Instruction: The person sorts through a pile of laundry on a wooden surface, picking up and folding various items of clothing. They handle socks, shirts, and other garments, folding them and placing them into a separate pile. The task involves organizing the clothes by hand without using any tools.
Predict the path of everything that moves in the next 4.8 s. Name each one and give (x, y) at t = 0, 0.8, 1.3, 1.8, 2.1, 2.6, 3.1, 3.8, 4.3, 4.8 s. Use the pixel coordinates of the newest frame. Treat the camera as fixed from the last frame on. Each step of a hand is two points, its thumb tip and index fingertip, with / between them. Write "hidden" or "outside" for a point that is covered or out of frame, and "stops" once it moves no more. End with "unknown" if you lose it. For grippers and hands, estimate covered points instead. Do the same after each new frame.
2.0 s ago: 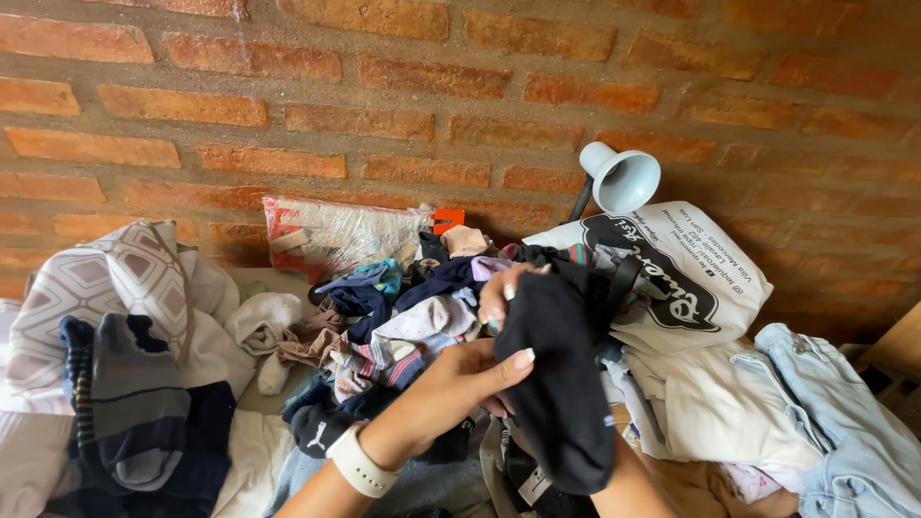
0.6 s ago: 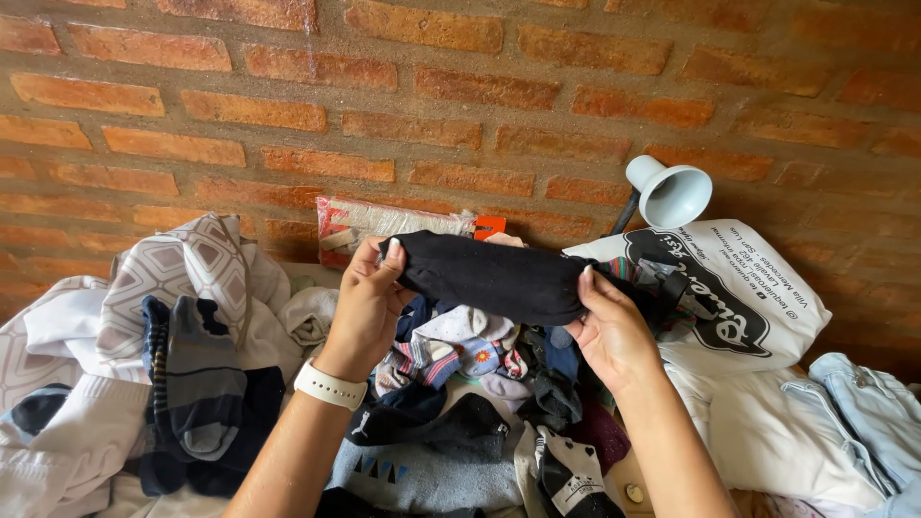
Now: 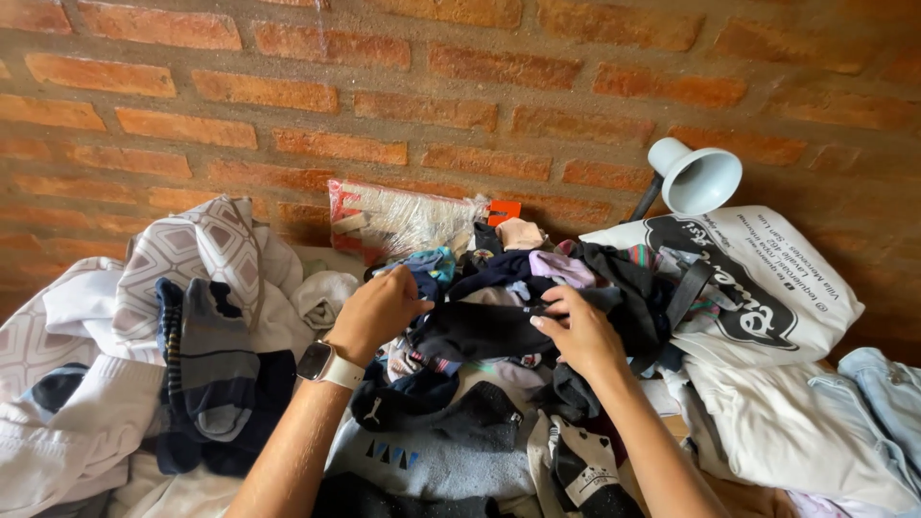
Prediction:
black ankle sock: (482, 331) (487, 336) (491, 341) (491, 341) (491, 341) (491, 341) (491, 341) (464, 311) (514, 357) (510, 365)
black sock marked 39-42: (443, 413) (522, 337) (556, 269) (561, 285) (562, 285) (558, 290) (571, 291) (612, 318) (540, 396) (545, 395)
left hand: (430, 309)/(411, 298) (526, 357)/(519, 340) (419, 241)/(437, 243) (455, 273)/(460, 288) (450, 272)/(462, 293) (458, 267)/(476, 297) (455, 257)/(471, 283) (448, 276)/(437, 270) (549, 324)/(542, 302) (546, 336)/(517, 289)
right hand: (535, 322)/(542, 298) (562, 281)/(557, 267) (664, 241)/(672, 239) (651, 241)/(650, 241) (634, 252)/(635, 243) (629, 253)/(630, 248) (631, 253)/(635, 245) (670, 248)/(677, 229) (537, 312)/(528, 292) (552, 323)/(538, 283)

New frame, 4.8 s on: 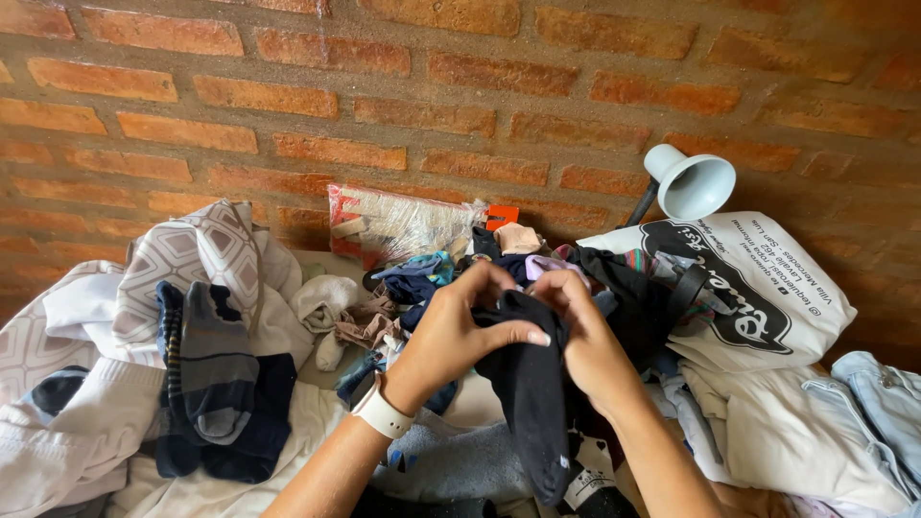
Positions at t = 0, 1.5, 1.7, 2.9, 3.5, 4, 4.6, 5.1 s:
bunch of black socks: (424, 507) outside outside outside outside outside outside outside
left hand: (541, 338)/(514, 292) outside/(418, 510) (416, 505)/(395, 496) outside/(404, 517) outside/(415, 494) outside/(424, 477) (415, 517)/(418, 483) outside/(430, 488)
right hand: (548, 326)/(534, 287) (550, 419)/(513, 402) (554, 419)/(522, 397) outside outside outside outside outside

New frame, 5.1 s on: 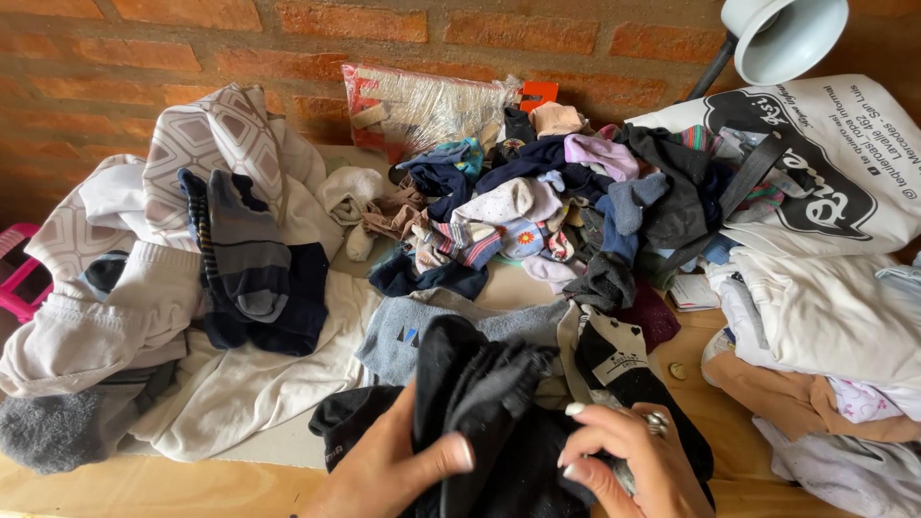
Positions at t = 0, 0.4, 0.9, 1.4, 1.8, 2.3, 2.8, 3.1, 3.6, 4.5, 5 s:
bunch of black socks: (482, 403) (495, 414) (467, 409) (457, 429) (462, 379) (436, 337) stops
small dark gray sock with pink mark: (604, 282) (604, 282) (604, 282) (604, 282) (604, 282) (636, 288) (666, 294) (684, 298) (545, 219) (486, 214) (537, 199)
small dark gray sock with pink mark: hidden hidden hidden hidden hidden hidden hidden hidden hidden (599, 224) (595, 273)
denim-blue sock: (629, 210) (629, 210) (629, 210) (629, 210) (629, 210) (629, 210) (629, 210) (629, 210) (612, 248) (631, 305) (631, 305)
left hand: (472, 443)/(463, 360) (474, 414)/(467, 381) (420, 378)/(446, 413) (541, 465)/(555, 434) (534, 429)/(552, 392) (575, 415)/(563, 314) (522, 351)/(548, 331) (537, 401)/(552, 326) (529, 203)/(528, 189) (505, 171)/(505, 157) (529, 227)/(514, 222)
right hand: (579, 457)/(579, 412) (620, 489)/(586, 482) (553, 486)/(552, 459) (608, 448)/(585, 405) (610, 441)/(601, 405) (584, 328)/(581, 282) (649, 311)/(644, 293) (671, 315)/(674, 310) (594, 211)/(581, 208) (610, 161)/(599, 164) (559, 210)/(565, 190)

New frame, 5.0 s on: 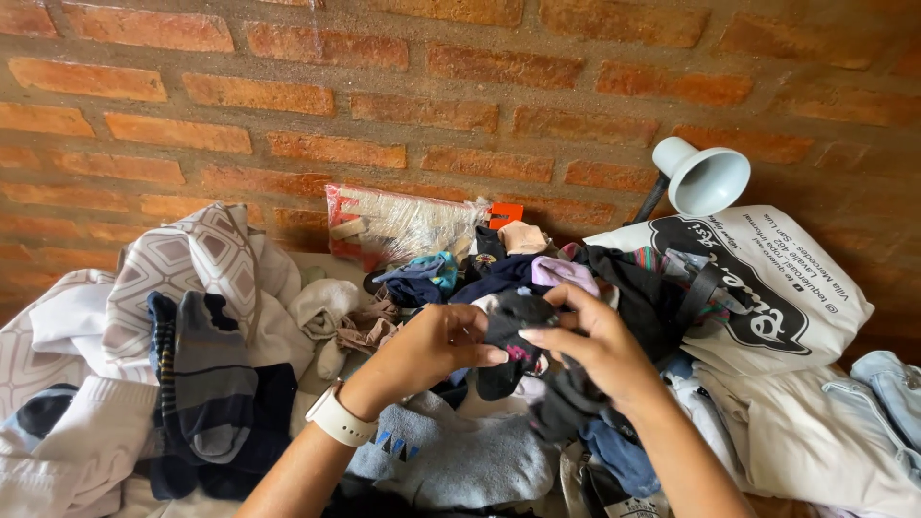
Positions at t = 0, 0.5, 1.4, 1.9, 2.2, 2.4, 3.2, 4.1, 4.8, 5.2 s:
small dark gray sock with pink mark: (511, 338) (448, 435) (448, 435) (448, 435) (448, 435) (448, 435) (448, 435) (448, 435) (452, 399) (448, 335)
small dark gray sock with pink mark: (568, 400) (553, 373) (506, 292) (511, 371) (494, 363) (495, 344) (511, 377) (516, 383) (535, 351) (533, 350)
left hand: (503, 354)/(487, 347) (524, 350)/(498, 363) (495, 307)/(483, 296) (497, 346)/(496, 351) (475, 314)/(474, 324) (483, 306)/(478, 320) (503, 390)/(464, 374) (490, 331)/(483, 342) (424, 409)/(427, 371) (429, 315)/(425, 298)
right hand: (530, 337)/(534, 316) (541, 311)/(550, 318) (521, 328)/(527, 303) (548, 305)/(548, 311) (528, 336)/(521, 337) (493, 368)/(489, 323) (516, 367)/(514, 357) (521, 365)/(505, 358) (558, 305)/(547, 298) (559, 314)/(558, 304)

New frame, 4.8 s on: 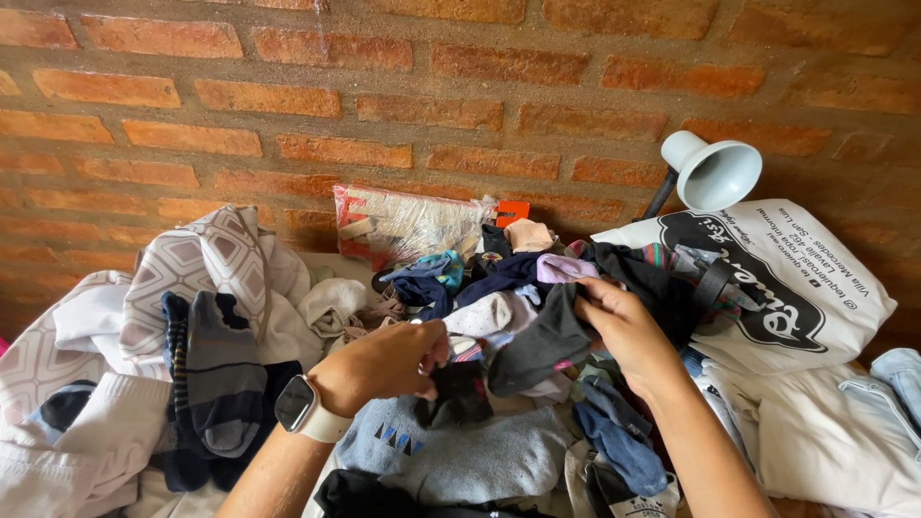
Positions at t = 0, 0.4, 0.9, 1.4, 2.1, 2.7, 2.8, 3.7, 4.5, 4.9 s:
small dark gray sock with pink mark: (456, 391) (452, 328) (459, 332) (500, 325) (520, 367) (300, 335) (87, 326) (73, 398) stops
small dark gray sock with pink mark: (541, 345) (540, 345) (522, 358) (505, 340) (523, 379) (302, 333) (91, 323) (73, 398) stops
left hand: (431, 403)/(435, 366) (436, 310)/(432, 293) (458, 309)/(443, 288) (500, 327)/(497, 284) (502, 343)/(521, 370) (349, 394)/(310, 272) (165, 367)/(76, 254) (150, 423)/(74, 323) (377, 307)/(398, 314) (383, 353)/(383, 347)
right hand: (565, 299)/(553, 293) (565, 309)/(564, 299) (538, 321)/(544, 309) (508, 328)/(510, 326) (524, 320)/(517, 331) (566, 301)/(562, 289) (567, 305)/(564, 292) (586, 289)/(586, 283) (642, 283)/(628, 281) (619, 293)/(608, 294)

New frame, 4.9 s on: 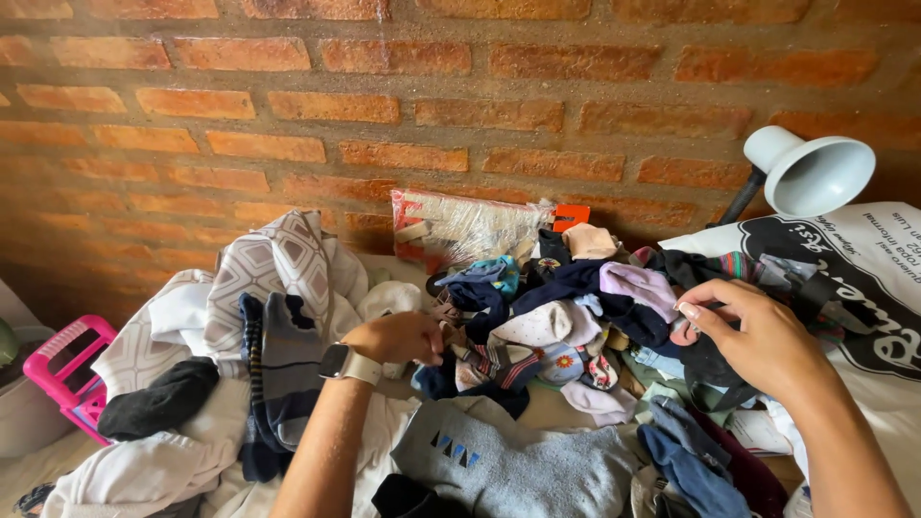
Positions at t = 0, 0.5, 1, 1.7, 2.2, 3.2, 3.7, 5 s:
dark teal-blue sock: (463, 386) (449, 294) (479, 317) (457, 301) (368, 244) (446, 295) (501, 343) (509, 426)
navy blue sock: (554, 283) (554, 283) (554, 283) (554, 283) (554, 283) (604, 304) (595, 339) (492, 501)
light blue cartoon sock: hidden (436, 321) (434, 312) (436, 349) (436, 349) hidden hidden hidden
left hand: (437, 362)/(437, 356) (416, 246)/(413, 245) (448, 255)/(451, 250) (459, 329)/(437, 305) (353, 211)/(349, 223) (452, 240)/(445, 250) (537, 276)/(534, 297) (484, 395)/(469, 372)
right hand: (697, 312)/(683, 313) (685, 307)/(678, 317) (671, 314)/(668, 319) (650, 323)/(649, 322) (494, 333)/(485, 333) (617, 264)/(622, 241) (600, 273)/(593, 284) (614, 364)/(606, 351)

